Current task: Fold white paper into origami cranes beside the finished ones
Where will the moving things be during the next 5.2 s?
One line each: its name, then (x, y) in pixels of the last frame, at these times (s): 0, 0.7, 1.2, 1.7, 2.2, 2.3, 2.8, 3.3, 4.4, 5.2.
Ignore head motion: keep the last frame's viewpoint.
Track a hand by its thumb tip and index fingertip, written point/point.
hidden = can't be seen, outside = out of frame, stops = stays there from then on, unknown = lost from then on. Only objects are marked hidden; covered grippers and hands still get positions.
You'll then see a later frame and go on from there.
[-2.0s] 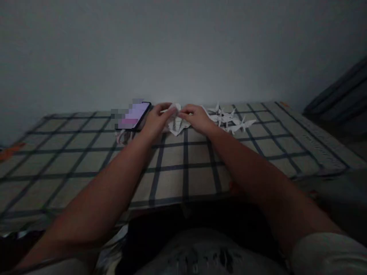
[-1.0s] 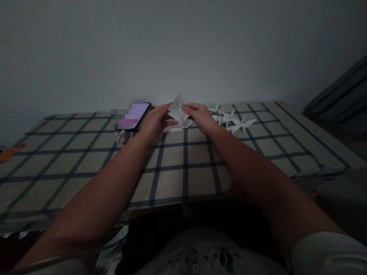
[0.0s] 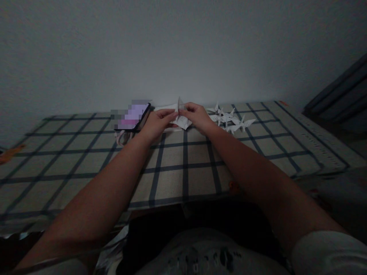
left hand: (179, 113)/(179, 114) (177, 113)/(172, 116) (179, 116)/(172, 118) (181, 119)/(175, 122) (179, 115)/(178, 118) (180, 115)/(178, 119) (181, 117)/(179, 120) (181, 118)/(179, 121) (176, 111)/(177, 114) (179, 112)/(171, 101)
right hand: (177, 110)/(180, 112) (176, 112)/(177, 114) (176, 112)/(176, 114) (175, 113)/(179, 118) (178, 108)/(178, 111) (179, 108)/(178, 110) (181, 105)/(180, 109) (181, 103)/(182, 111) (177, 111)/(181, 113) (176, 112)/(183, 115)

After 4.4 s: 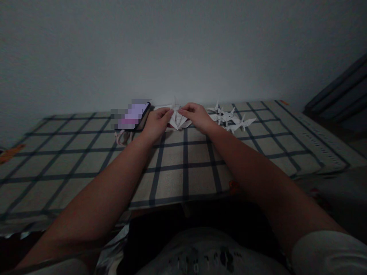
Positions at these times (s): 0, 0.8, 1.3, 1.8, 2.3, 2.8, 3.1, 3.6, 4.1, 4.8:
partly folded white origami paper: (177, 117) (179, 115) (180, 115) (180, 114) (182, 112) (182, 112) (181, 114) (180, 117) (178, 115) (181, 121)
left hand: (176, 110)/(177, 114) (179, 111)/(171, 101) (179, 114)/(172, 102) (180, 117)/(174, 102) (183, 119)/(176, 104) (183, 117)/(177, 103) (182, 117)/(176, 103) (179, 114)/(176, 111) (177, 112)/(172, 113) (180, 114)/(175, 116)

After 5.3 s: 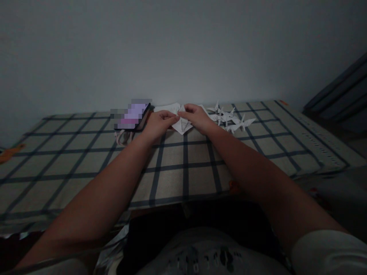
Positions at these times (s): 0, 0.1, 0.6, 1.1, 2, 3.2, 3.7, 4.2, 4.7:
partly folded white origami paper: (181, 124) (181, 124) (181, 125) (183, 123) (179, 110) (181, 108) (181, 108) (179, 114) (176, 117)
left hand: (180, 118)/(176, 120) (180, 118)/(176, 119) (179, 116)/(177, 121) (180, 119)/(181, 118) (177, 113)/(173, 104) (182, 115)/(179, 118) (181, 118)/(182, 117) (176, 113)/(175, 108) (178, 112)/(175, 113)
right hand: (177, 113)/(179, 113) (177, 112)/(179, 113) (177, 107)/(182, 115) (181, 102)/(187, 114) (180, 106)/(183, 107) (184, 103)/(185, 104) (183, 103)/(185, 105) (179, 110)/(181, 109) (177, 113)/(180, 116)

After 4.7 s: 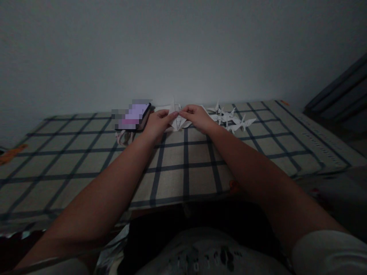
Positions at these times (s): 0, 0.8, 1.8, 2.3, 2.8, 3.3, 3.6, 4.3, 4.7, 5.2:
partly folded white origami paper: (177, 118) (175, 118) (173, 108) (173, 113) (173, 115) (175, 115) (178, 117) (172, 112) (172, 115) (177, 117)
left hand: (178, 113)/(175, 113) (178, 111)/(175, 115) (178, 110)/(175, 107) (171, 107)/(174, 107) (171, 104)/(176, 109) (173, 111)/(174, 102) (178, 118)/(179, 110) (175, 111)/(174, 111) (176, 111)/(175, 112) (178, 114)/(178, 115)
right hand: (177, 113)/(181, 116) (177, 109)/(179, 116) (177, 112)/(177, 113) (180, 115)/(175, 107) (179, 118)/(172, 109) (179, 116)/(175, 113) (177, 110)/(178, 114) (178, 105)/(177, 112) (176, 113)/(176, 110) (176, 117)/(181, 116)

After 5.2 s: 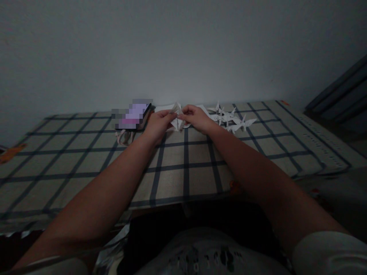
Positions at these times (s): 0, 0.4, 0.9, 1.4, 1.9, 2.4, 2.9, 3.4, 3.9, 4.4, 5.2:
left hand: (179, 114)/(178, 115) (179, 118)/(179, 114) (174, 115)/(175, 112) (177, 117)/(177, 115) (180, 119)/(181, 116) (180, 119)/(182, 114) (180, 120)/(180, 115) (181, 124)/(181, 121) (182, 127)/(182, 126) (180, 123)/(180, 120) (179, 108)/(180, 111)
right hand: (176, 117)/(181, 116) (176, 114)/(178, 115) (178, 111)/(177, 114) (177, 113)/(176, 116) (176, 113)/(179, 116) (177, 114)/(177, 117) (177, 114)/(178, 114) (179, 112)/(180, 114) (179, 111)/(182, 113) (179, 107)/(180, 108) (179, 109)/(182, 111)

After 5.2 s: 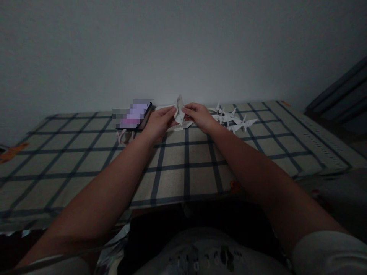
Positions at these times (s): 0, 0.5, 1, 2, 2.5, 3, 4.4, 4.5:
partly folded white origami paper: (179, 113) (177, 115) (178, 115) (183, 121) (181, 122) (181, 120) (179, 123) (181, 123)
left hand: (180, 108)/(181, 111) (177, 109)/(177, 112) (177, 109)/(175, 114) (184, 120)/(180, 122) (183, 119)/(179, 121) (183, 117)/(178, 120) (183, 117)/(179, 121) (184, 119)/(180, 123)
right hand: (180, 109)/(183, 111) (178, 111)/(181, 112) (178, 111)/(182, 114) (185, 101)/(185, 107) (179, 110)/(184, 115) (182, 103)/(184, 113) (178, 111)/(181, 114) (179, 109)/(182, 113)

